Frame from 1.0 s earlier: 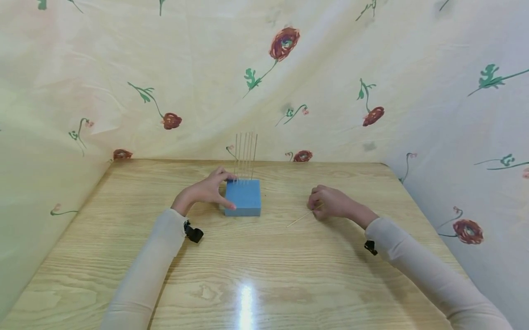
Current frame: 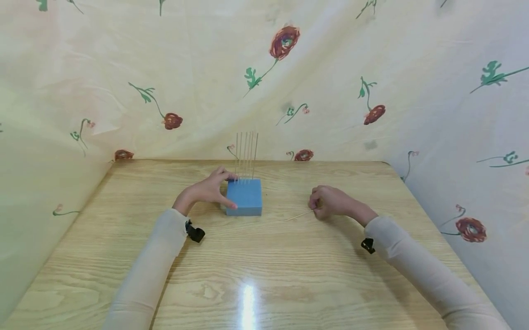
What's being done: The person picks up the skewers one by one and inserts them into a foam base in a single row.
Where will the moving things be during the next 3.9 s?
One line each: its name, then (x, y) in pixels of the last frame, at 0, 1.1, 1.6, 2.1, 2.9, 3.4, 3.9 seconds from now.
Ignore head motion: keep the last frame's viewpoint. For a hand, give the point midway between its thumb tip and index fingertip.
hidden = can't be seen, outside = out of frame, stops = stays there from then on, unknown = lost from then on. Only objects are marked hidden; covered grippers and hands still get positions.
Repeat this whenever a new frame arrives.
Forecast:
thin wooden skewer: (303, 214) (296, 193) (289, 181) (288, 171) (286, 150) (280, 142) (275, 138)
right hand: (324, 211) (314, 192) (308, 186) (306, 179) (297, 162) (290, 157) (280, 155)

